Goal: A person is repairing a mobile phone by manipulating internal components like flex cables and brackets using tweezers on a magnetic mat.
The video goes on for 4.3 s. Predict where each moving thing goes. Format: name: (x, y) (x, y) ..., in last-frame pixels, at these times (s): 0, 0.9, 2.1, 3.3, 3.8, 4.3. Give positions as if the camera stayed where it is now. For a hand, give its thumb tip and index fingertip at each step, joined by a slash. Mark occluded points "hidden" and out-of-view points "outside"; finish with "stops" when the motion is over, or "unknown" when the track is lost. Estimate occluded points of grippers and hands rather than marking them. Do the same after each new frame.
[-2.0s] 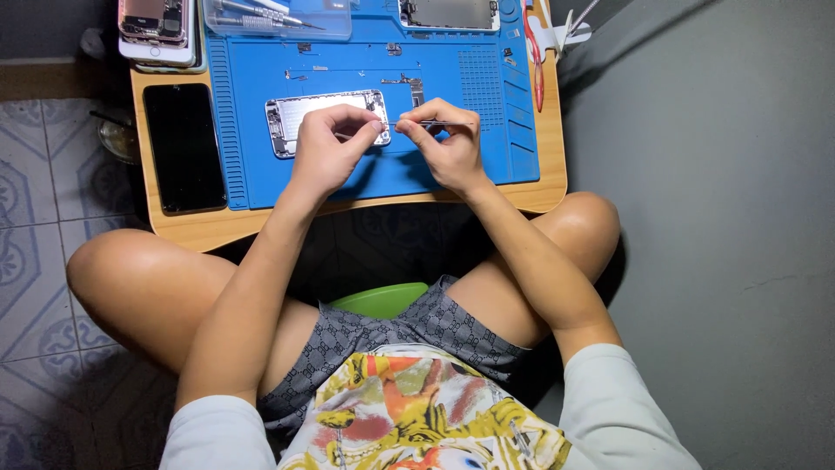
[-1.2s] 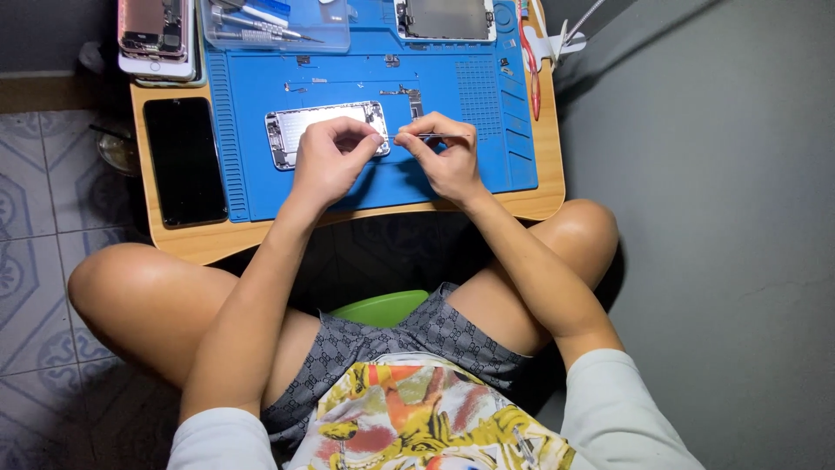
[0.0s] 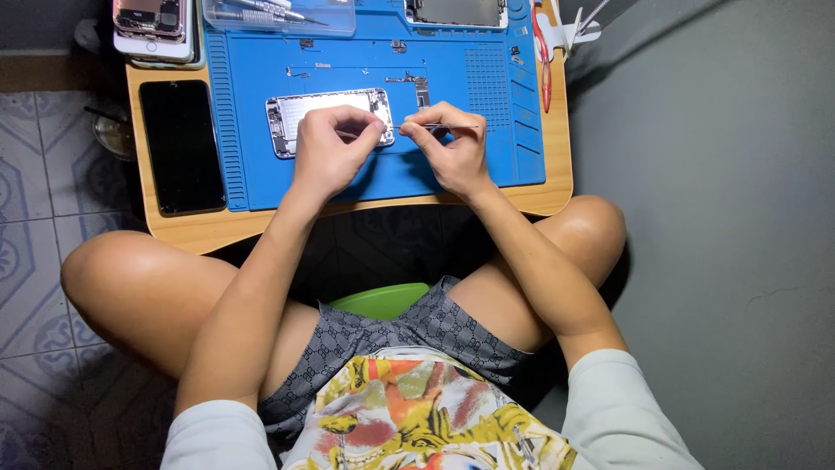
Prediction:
metal tweezers: (437, 127) (434, 122) (429, 126) (428, 128) (423, 143) (422, 144)
right hand: (402, 123)/(402, 121) (406, 119)/(407, 125) (401, 123)/(403, 127) (401, 124)/(403, 127) (396, 136)/(402, 139) (395, 136)/(401, 139)

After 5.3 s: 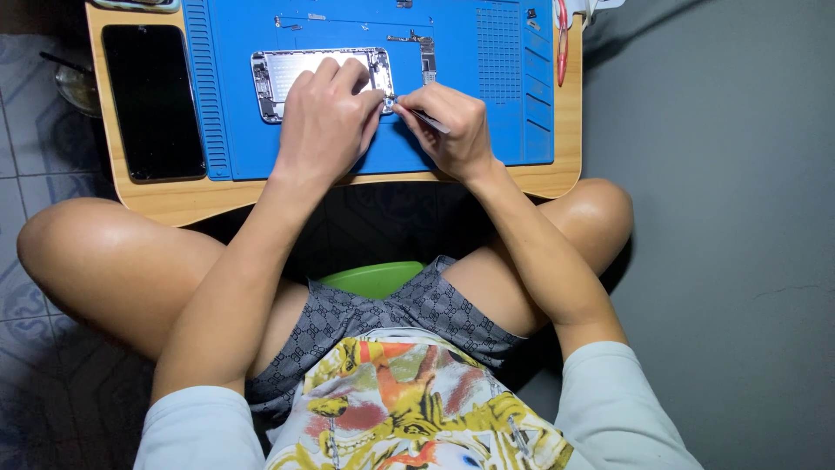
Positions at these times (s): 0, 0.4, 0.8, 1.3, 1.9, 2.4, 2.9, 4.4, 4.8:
metal tweezers: (424, 117) (429, 113) (427, 113) (490, 64) (535, 45) hidden hidden (510, 41) (510, 41)
small blue screwdriver: hidden hidden hidden hidden hidden hidden hidden outside (448, 16)
left hand: (381, 100)/(372, 99) (380, 100)/(371, 100) (381, 101)/(374, 97) (376, 100)/(367, 93) (362, 111)/(349, 109) (340, 98)/(338, 102) (333, 98)/(347, 110) (352, 104)/(362, 104) (376, 112)/(363, 107)
right hand: (394, 107)/(400, 109) (397, 103)/(405, 107) (396, 104)/(403, 107) (466, 42)/(464, 40) (533, 30)/(522, 12) (532, 34)/(522, 19) (520, 28)/(516, 16) outside (439, 22)/(440, 4)

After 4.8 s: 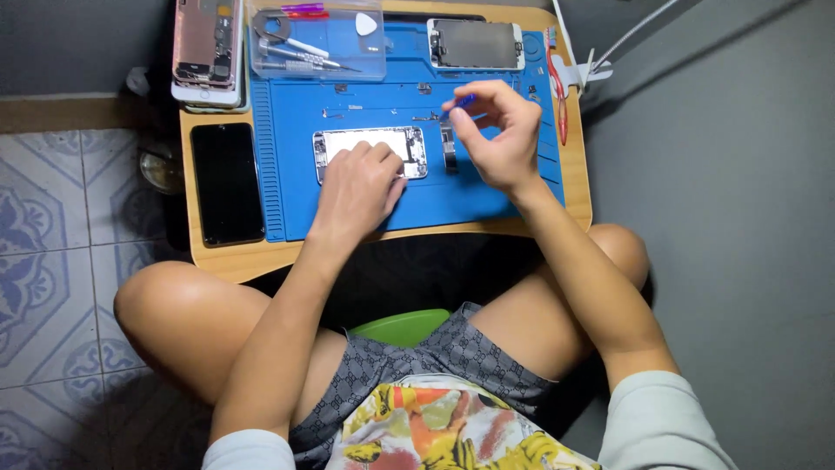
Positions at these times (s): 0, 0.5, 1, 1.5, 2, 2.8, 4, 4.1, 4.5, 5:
small blue screwdriver: (461, 103) (444, 148) (438, 149) (437, 138) (436, 140) (434, 143) (426, 145) stops
left hand: (403, 177)/(392, 174) (412, 186)/(411, 170) (410, 185)/(415, 168) (410, 186)/(409, 168) stops
right hand: (454, 108)/(454, 95) (440, 152)/(443, 131) (435, 156)/(436, 132) (426, 150)/(444, 122) (425, 153)/(442, 126) (425, 153)/(440, 127) (420, 145)/(422, 140) (422, 146)/(422, 137) (420, 142)/(424, 137) (418, 142)/(424, 144)

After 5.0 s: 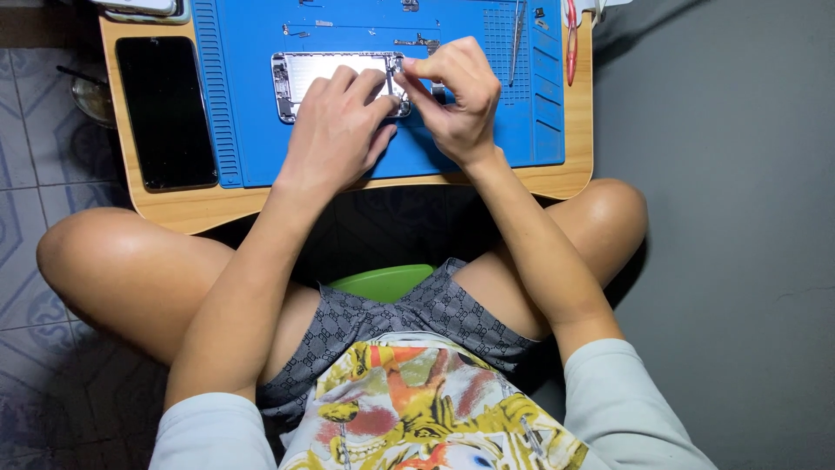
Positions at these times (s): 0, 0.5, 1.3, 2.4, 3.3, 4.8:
silver phone rear housing: (341, 87) (341, 87) (341, 87) (341, 87) (339, 88) (360, 68)
small blue screwdriver: (404, 72) (404, 69) (403, 69) (415, 67) (440, 75) (461, 91)
left hand: (392, 128)/(385, 102) (392, 128)/(388, 104) (393, 129)/(388, 97) (387, 115)/(384, 103) (383, 114)/(393, 87) (392, 103)/(360, 13)
right hand: (399, 70)/(406, 73) (401, 65)/(405, 63) (401, 67)/(403, 65) (407, 68)/(408, 49) (438, 65)/(446, 43) (440, 87)/(438, 77)

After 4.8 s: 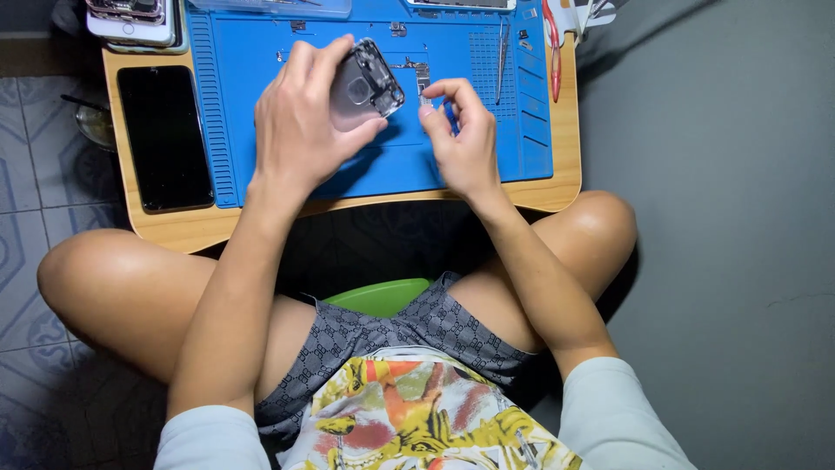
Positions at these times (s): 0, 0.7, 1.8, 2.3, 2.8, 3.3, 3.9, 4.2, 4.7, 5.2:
silver phone rear housing: (350, 91) (388, 171) (380, 174) (376, 142) (383, 147) (379, 149) stops
small blue screwdriver: (447, 111) (440, 135) (437, 140) (424, 122) hidden hidden hidden hidden hidden (451, 86)
left hand: (382, 124)/(348, 41) (367, 112)/(379, 91) (371, 114)/(378, 103) (360, 77)/(356, 65) (362, 87)/(367, 84) (367, 94)/(366, 98) (371, 105)/(370, 100) stops
right hand: (427, 108)/(426, 98) (408, 126)/(404, 136) (400, 134)/(401, 105) (398, 111)/(403, 101) (403, 120)/(402, 107) (399, 121)/(394, 105) (398, 116)/(388, 95) (398, 115)/(388, 97) (396, 114)/(388, 96) (439, 83)/(432, 57)

